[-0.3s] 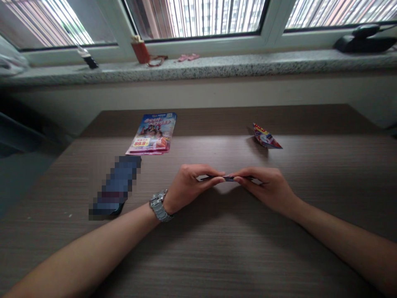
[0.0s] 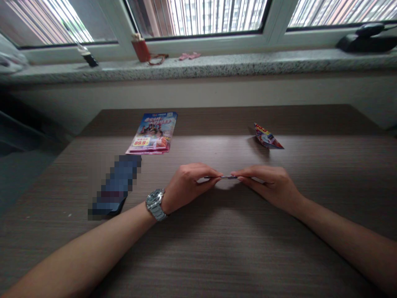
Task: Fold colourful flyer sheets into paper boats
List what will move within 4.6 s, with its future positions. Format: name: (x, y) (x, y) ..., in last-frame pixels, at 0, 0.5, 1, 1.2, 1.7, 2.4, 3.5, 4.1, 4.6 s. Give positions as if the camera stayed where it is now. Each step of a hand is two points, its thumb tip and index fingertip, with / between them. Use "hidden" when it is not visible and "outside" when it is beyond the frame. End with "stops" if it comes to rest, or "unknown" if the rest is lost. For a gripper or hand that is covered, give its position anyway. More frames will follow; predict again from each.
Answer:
colourful folded paper boat: (228, 176) (225, 173) (228, 171) (227, 171) (230, 169) (226, 171) (224, 177) (222, 164) (234, 168)
left hand: (218, 180)/(221, 179) (215, 184)/(227, 177) (226, 202)/(230, 176) (226, 208)/(230, 176) (224, 204)/(232, 175) (220, 201)/(225, 176) (220, 185)/(222, 173) (221, 172)/(225, 159) (234, 176)/(238, 162)
right hand: (241, 180)/(233, 177) (242, 179)/(227, 172) (230, 196)/(222, 167) (232, 193)/(224, 167) (243, 177)/(239, 154) (232, 189)/(227, 162) (234, 183)/(226, 176) (240, 173)/(240, 176) (236, 175)/(234, 170)

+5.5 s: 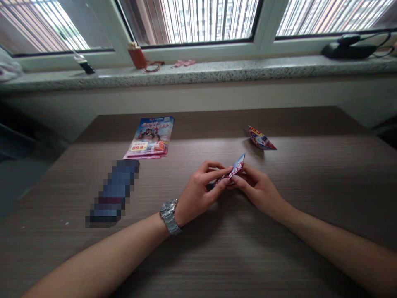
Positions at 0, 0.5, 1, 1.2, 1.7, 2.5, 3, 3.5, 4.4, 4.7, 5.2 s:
left hand: (228, 182)/(236, 169) (227, 181)/(235, 170) (229, 183)/(235, 169) (229, 182)/(236, 169) (229, 183)/(235, 169) (229, 184)/(235, 169) (230, 186)/(235, 170) (228, 182)/(232, 170) (226, 187)/(231, 165) (225, 190)/(232, 166) (226, 191)/(233, 167)
right hand: (233, 178)/(229, 175) (232, 178)/(229, 175) (232, 179)/(230, 176) (232, 179)/(230, 176) (232, 180)/(230, 176) (233, 179)/(230, 176) (232, 180)/(229, 176) (230, 179)/(230, 175) (230, 184)/(232, 170) (229, 188)/(229, 173) (231, 189)/(229, 173)

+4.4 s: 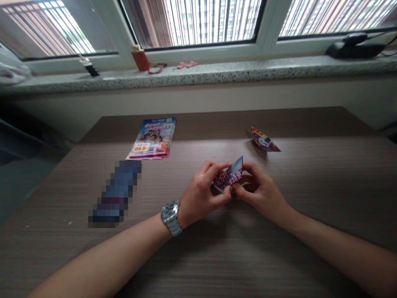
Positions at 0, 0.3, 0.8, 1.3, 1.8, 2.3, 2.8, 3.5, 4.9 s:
left hand: (229, 189)/(234, 167) (228, 193)/(235, 168) (228, 193)/(236, 169) (227, 191)/(237, 166) (228, 192)/(237, 165) (226, 192)/(238, 166) (225, 188)/(232, 165) (224, 186)/(226, 185) (220, 177)/(222, 171)
right hand: (233, 186)/(234, 172) (232, 190)/(232, 175) (234, 191)/(232, 175) (235, 190)/(234, 175) (234, 191)/(232, 176) (235, 192)/(232, 176) (234, 190)/(233, 176) (234, 190)/(236, 179) (242, 178)/(240, 176)

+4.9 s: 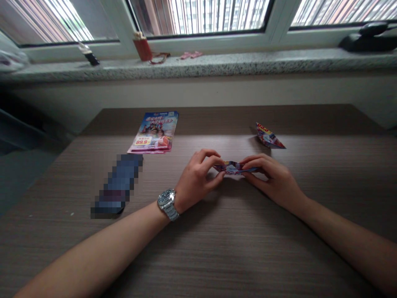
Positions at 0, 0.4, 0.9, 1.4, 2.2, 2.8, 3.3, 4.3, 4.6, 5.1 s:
colourful folded paper boat: (233, 169) (233, 167) (233, 168) (247, 152) (271, 137) (253, 146) (240, 163) stops
colourful folded paper boat: (269, 137) (269, 137) (269, 137) (269, 137) (268, 133) (248, 147) (236, 163) stops
left hand: (223, 173)/(225, 167) (223, 173)/(224, 173) (223, 173)/(226, 170) (219, 167)/(222, 155) (221, 171)/(225, 166) (220, 169)/(223, 162) (221, 169)/(223, 158) (219, 167)/(221, 161) (220, 167)/(225, 151) (220, 168)/(224, 162)
right hand: (246, 174)/(244, 172) (246, 175)/(243, 170) (247, 175)/(243, 174) (260, 160)/(257, 158) (278, 141)/(280, 140) (265, 154)/(263, 153) (256, 168)/(252, 169) (255, 167)/(251, 165) (254, 168)/(251, 166) (255, 169)/(247, 161)

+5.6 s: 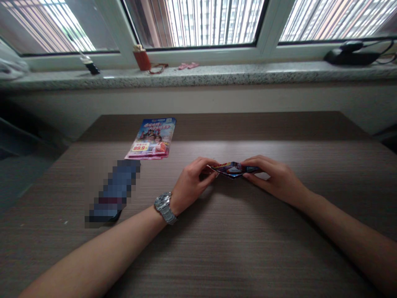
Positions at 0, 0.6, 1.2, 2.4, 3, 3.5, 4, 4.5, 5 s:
colourful folded paper boat: (233, 169) (232, 170) (231, 173) (231, 176) (249, 151) (258, 146) stops
colourful folded paper boat: (231, 171) (230, 172) (230, 175) (230, 177) (247, 152) (256, 146) stops
left hand: (217, 175)/(220, 167) (217, 175)/(221, 170) (219, 172)/(219, 168) (224, 183)/(227, 170) (218, 176)/(220, 153) (218, 181)/(222, 164) (218, 181)/(222, 166) (219, 182)/(222, 169) (216, 176)/(218, 162)
right hand: (247, 176)/(241, 168) (246, 178)/(239, 171) (242, 183)/(234, 168) (241, 187)/(235, 171) (256, 162)/(255, 160) (262, 154)/(264, 151) (263, 153)/(264, 147) (239, 182)/(240, 184) (239, 181)/(240, 183)

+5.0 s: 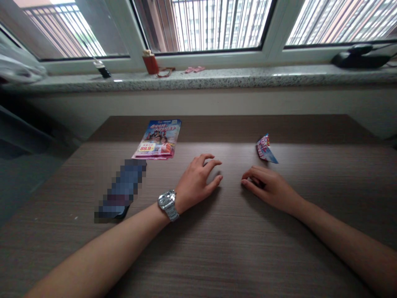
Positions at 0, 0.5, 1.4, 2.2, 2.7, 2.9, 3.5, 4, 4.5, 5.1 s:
colourful flyer sheet: (159, 138) (158, 138) (205, 148) (219, 172) (228, 183) (227, 182) (227, 182) (227, 176) (221, 170) (225, 168)
left hand: (221, 177)/(223, 164) (199, 164)/(191, 146) (226, 193)/(226, 172) (225, 185)/(217, 164) (225, 191)/(232, 173) (231, 194)/(230, 166) (229, 194)/(228, 167) (234, 196)/(231, 173) (224, 183)/(224, 166) (226, 204)/(230, 173)
right hand: (244, 183)/(245, 185) (245, 182)/(244, 185) (246, 181)/(244, 183) (239, 200)/(227, 187) (236, 189)/(231, 165) (233, 192)/(230, 165) (238, 187)/(232, 165) (240, 182)/(233, 165) (239, 203)/(228, 179) (242, 199)/(232, 178)

